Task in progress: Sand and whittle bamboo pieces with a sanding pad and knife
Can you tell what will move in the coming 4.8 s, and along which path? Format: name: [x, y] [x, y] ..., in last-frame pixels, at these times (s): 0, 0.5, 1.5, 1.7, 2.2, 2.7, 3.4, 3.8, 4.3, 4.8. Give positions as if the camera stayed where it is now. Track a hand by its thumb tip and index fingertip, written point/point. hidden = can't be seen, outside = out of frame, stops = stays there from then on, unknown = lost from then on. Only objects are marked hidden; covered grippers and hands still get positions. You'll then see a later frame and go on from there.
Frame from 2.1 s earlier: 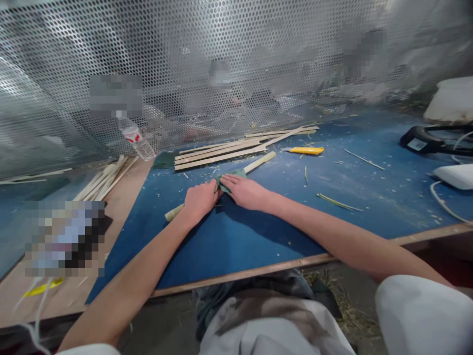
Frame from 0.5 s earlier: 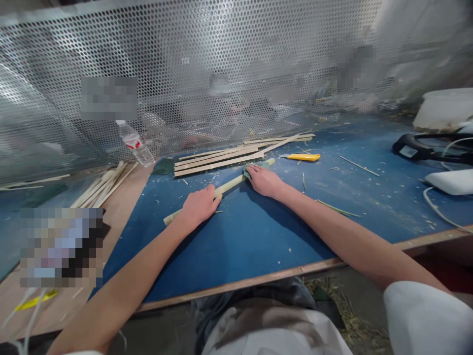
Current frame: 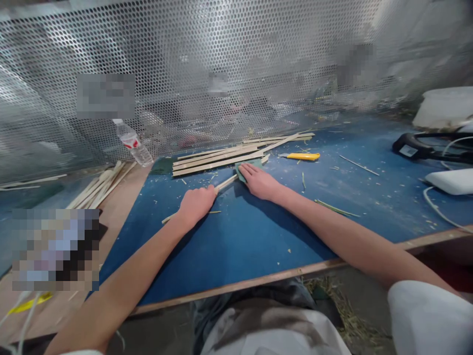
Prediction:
green sanding pad: [248, 170] [241, 171] [236, 179] [233, 182] [245, 171] [246, 173] [235, 184] [237, 182] [241, 176] [238, 179]
right hand: [244, 183]/[235, 171] [241, 183]/[234, 171] [235, 189]/[224, 179] [234, 189]/[224, 179] [240, 183]/[232, 173] [242, 184]/[232, 175] [234, 193]/[224, 184] [237, 192]/[225, 182] stops

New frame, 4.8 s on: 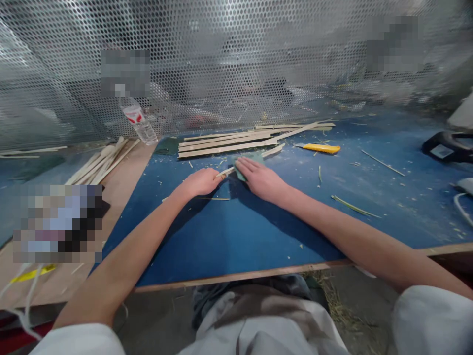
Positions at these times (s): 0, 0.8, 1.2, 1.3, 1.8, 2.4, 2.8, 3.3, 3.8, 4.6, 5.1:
green sanding pad: [248, 165] [253, 160] [260, 156] [242, 169] [235, 173] [257, 159] [250, 165] [244, 171] [239, 172] [240, 173] [247, 166]
left hand: [225, 176]/[217, 186] [224, 176]/[217, 186] [225, 177]/[217, 184] [223, 179]/[217, 183] [223, 180]/[216, 181] [223, 182]/[216, 182] [223, 182]/[217, 182] [222, 182]/[217, 182] [224, 182]/[217, 181] [231, 183]/[217, 179] [232, 180]/[218, 174]
right hand: [246, 177]/[234, 164] [250, 172]/[238, 160] [255, 170]/[243, 158] [245, 180]/[231, 167] [240, 184]/[225, 170] [250, 174]/[241, 163] [247, 178]/[236, 165] [244, 180]/[231, 170] [241, 181]/[228, 172] [242, 180]/[231, 169] [247, 176]/[236, 166]

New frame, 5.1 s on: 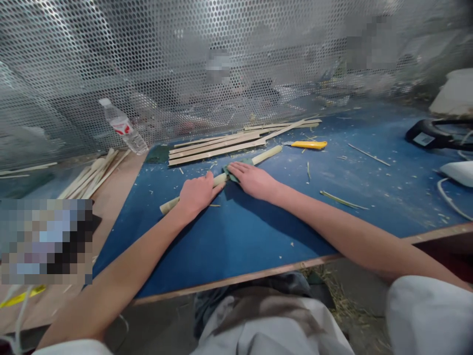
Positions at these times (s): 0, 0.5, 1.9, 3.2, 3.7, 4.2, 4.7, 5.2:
green sanding pad: [237, 170] [245, 164] [252, 161] [250, 161] [238, 170] [228, 176] [232, 176] [247, 166]
right hand: [237, 180]/[226, 170] [243, 174]/[233, 168] [247, 172]/[237, 162] [247, 172]/[236, 163] [238, 180]/[226, 170] [232, 188]/[218, 177] [237, 184]/[225, 172] [244, 175]/[234, 165]

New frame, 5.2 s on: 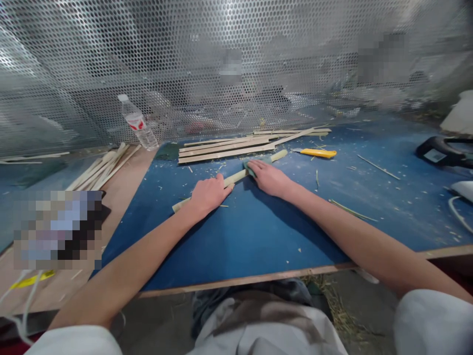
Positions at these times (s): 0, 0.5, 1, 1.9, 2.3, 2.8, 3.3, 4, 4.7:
green sanding pad: [256, 168] [263, 163] [260, 167] [252, 171] [261, 166] [251, 171] [244, 175] [262, 165] [247, 176]
right hand: [253, 176]/[244, 166] [259, 174]/[249, 163] [256, 176]/[245, 166] [250, 180]/[241, 169] [255, 175]/[246, 165] [251, 181]/[239, 169] [247, 183]/[234, 171] [258, 177]/[245, 162] [247, 183]/[233, 172]

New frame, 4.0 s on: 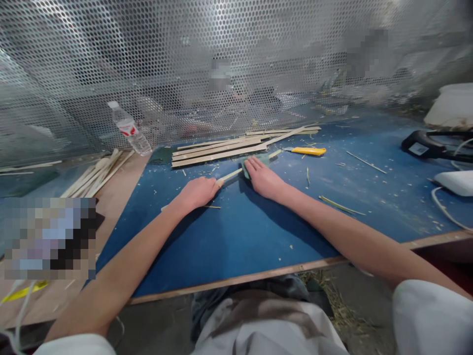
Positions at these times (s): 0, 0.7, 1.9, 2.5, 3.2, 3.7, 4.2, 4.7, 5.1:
long pale bamboo piece: [222, 179] [222, 182] [207, 174] [208, 178] [209, 173] [195, 182] [189, 192] [185, 196] [185, 195]
green sanding pad: [253, 166] [239, 177] [254, 147] [264, 141] [264, 151] [248, 162] [260, 144] [245, 173] [247, 171]
left hand: [222, 184]/[212, 191] [222, 186]/[212, 188] [202, 181]/[200, 176] [207, 184]/[194, 187] [208, 179]/[190, 187] [217, 183]/[202, 182] [219, 184]/[205, 182] [220, 186]/[207, 188] [220, 187]/[207, 188]
right hand: [250, 177]/[237, 164] [239, 184]/[225, 174] [261, 154]/[252, 143] [272, 147]/[265, 136] [274, 145]/[271, 146] [258, 153]/[255, 155] [267, 149]/[261, 140] [243, 183]/[234, 170] [242, 183]/[234, 170]

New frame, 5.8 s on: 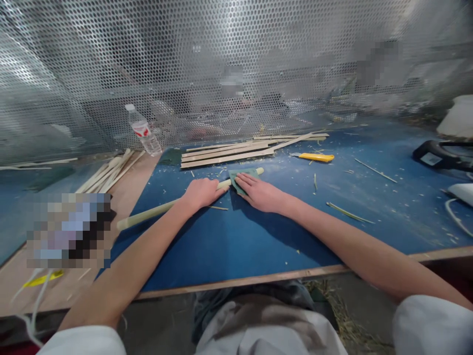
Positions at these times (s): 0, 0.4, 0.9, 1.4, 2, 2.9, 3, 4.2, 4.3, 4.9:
green sanding pad: [241, 183] [250, 176] [245, 179] [241, 180] [255, 171] [256, 174] [253, 176] [249, 178] [241, 182] [254, 175]
right hand: [238, 196]/[231, 181] [248, 184]/[241, 174] [247, 187]/[237, 175] [242, 188]/[232, 177] [255, 179]/[246, 169] [257, 180]/[248, 172] [253, 183]/[244, 173] [250, 184]/[238, 173] [244, 189]/[230, 177] [255, 181]/[244, 173]

